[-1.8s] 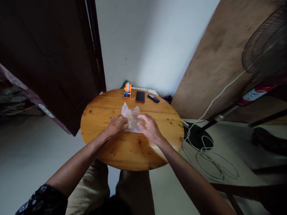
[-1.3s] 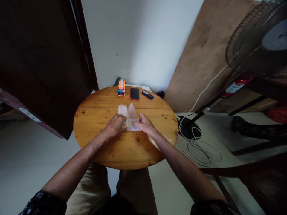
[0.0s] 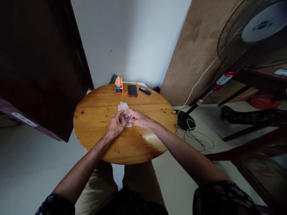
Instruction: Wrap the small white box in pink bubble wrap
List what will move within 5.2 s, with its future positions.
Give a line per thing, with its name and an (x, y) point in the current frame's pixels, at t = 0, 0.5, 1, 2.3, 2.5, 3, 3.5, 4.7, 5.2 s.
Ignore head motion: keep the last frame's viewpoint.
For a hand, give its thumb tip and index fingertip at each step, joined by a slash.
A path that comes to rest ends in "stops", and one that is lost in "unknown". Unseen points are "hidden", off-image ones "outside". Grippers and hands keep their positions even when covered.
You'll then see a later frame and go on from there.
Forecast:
pink bubble wrap sheet: (125, 113) (124, 110) (126, 115) (125, 112) (125, 112) (126, 117) (128, 123) (126, 120) (125, 118)
left hand: (125, 121)/(125, 111) (126, 119)/(125, 113) (125, 120)/(125, 112) (125, 122)/(128, 117) (125, 122)/(128, 117) (124, 121)/(120, 115) (125, 123)/(124, 120) (126, 120)/(124, 118) (126, 119)/(124, 113)
right hand: (129, 121)/(123, 113) (128, 124)/(120, 115) (132, 115)/(128, 107) (126, 111)/(126, 110) (126, 112)/(124, 110) (129, 117)/(128, 117) (130, 127)/(127, 121) (128, 117)/(126, 120) (126, 120)/(124, 116)

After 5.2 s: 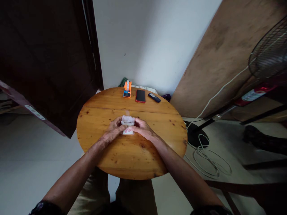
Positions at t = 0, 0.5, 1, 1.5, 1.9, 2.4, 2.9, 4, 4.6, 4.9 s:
left hand: (129, 125)/(127, 118) (128, 125)/(125, 116) (128, 125)/(125, 115) (126, 123)/(124, 115) (126, 125)/(123, 114) (127, 124)/(124, 116) (126, 124)/(124, 116) (114, 117)/(112, 114) (117, 118)/(115, 116) (122, 121)/(120, 123)
right hand: (128, 127)/(127, 121) (129, 126)/(131, 128) (127, 115)/(128, 118) (127, 118)/(127, 120) (127, 120)/(124, 123) (128, 122)/(125, 124) (127, 127)/(126, 130) (137, 119)/(135, 112) (130, 126)/(130, 110) (134, 116)/(133, 114)

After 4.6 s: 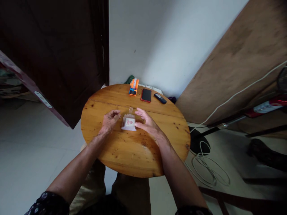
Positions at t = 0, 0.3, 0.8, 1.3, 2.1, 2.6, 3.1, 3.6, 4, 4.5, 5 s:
left hand: (122, 115)/(119, 112) (126, 119)/(125, 120) (128, 121)/(125, 122) (128, 121)/(124, 123) (126, 121)/(124, 122) (127, 119)/(123, 123) (127, 119)/(123, 123) (124, 118)/(121, 121) (124, 120)/(122, 120) (124, 121)/(124, 122) (126, 120)/(124, 123)
right hand: (134, 124)/(135, 108) (138, 114)/(138, 113) (130, 109)/(131, 105) (132, 116)/(127, 111) (131, 133)/(122, 123) (137, 137)/(131, 134) (134, 129)/(133, 120) (145, 126)/(141, 126) (144, 125)/(142, 128) (138, 126)/(136, 124) (134, 114)/(135, 116)

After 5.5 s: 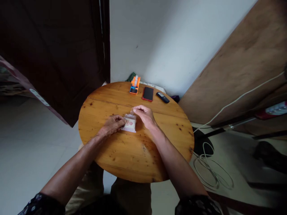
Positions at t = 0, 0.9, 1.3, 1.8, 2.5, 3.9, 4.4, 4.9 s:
small white box with red logo: (130, 124) (127, 125) (126, 126) (127, 125) (129, 126) (132, 130) (129, 138) (126, 138)
left hand: (127, 120)/(123, 123) (126, 120)/(124, 123) (125, 120)/(124, 123) (126, 120)/(124, 123) (121, 114)/(117, 118) (129, 121)/(127, 116) (128, 122)/(128, 117) (128, 123)/(125, 124)
right hand: (133, 109)/(133, 110) (132, 125)/(129, 128) (131, 128)/(128, 131) (134, 124)/(128, 125) (132, 129)/(132, 124) (145, 110)/(142, 111) (154, 104)/(152, 109) (146, 109)/(146, 109)

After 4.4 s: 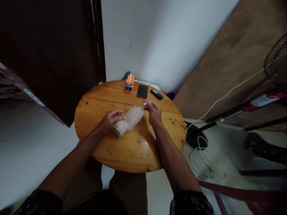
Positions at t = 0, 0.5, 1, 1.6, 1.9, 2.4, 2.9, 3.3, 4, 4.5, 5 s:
pink bubble wrap sheet: (129, 121) (126, 120) (129, 116) (131, 116) (131, 115) (127, 113) (126, 111) (126, 113) (126, 111) (124, 114) (125, 116)
small white box with red logo: (121, 127) (119, 128) (125, 123) (124, 119) (124, 119) (124, 119) (124, 119) (124, 119) (124, 119) (125, 117) (155, 109)
left hand: (123, 117)/(124, 113) (123, 119)/(121, 120) (125, 117)/(124, 110) (119, 114)/(120, 108) (126, 117)/(125, 110) (117, 111)/(116, 112) (116, 111)/(116, 104) (117, 112)/(118, 110) (117, 113)/(116, 106) (120, 121)/(122, 112) (120, 130)/(124, 113)
right hand: (148, 100)/(146, 105) (141, 105)/(141, 105) (137, 107)/(142, 101) (139, 108)/(141, 112) (138, 107)/(141, 113) (141, 110)/(141, 114) (139, 105)/(135, 105) (133, 98)/(134, 104) (136, 106)/(134, 110) (128, 117)/(126, 110) (152, 110)/(156, 105)

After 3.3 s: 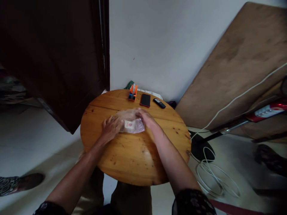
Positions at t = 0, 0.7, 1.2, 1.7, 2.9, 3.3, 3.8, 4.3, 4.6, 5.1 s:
pink bubble wrap sheet: (130, 121) (130, 120) (128, 123) (129, 124) (132, 126) (131, 128) (132, 128) (132, 128) (130, 126) (130, 126)
small white box with red logo: (129, 125) (129, 125) (129, 127) (159, 119) (161, 119) (161, 119) (161, 119) (144, 122) (133, 124) (133, 125)
left hand: (121, 121)/(122, 119) (121, 121)/(120, 114) (124, 130)/(125, 120) (124, 138)/(128, 122) (131, 143)/(129, 125) (128, 146)/(128, 129) (127, 148)/(127, 131) (128, 149)/(128, 132) stops
right hand: (137, 108)/(138, 113) (141, 116)/(138, 120) (132, 126)/(130, 119) (156, 119)/(159, 115) (140, 134)/(137, 121) (140, 134)/(137, 120) (141, 128)/(139, 119) unknown

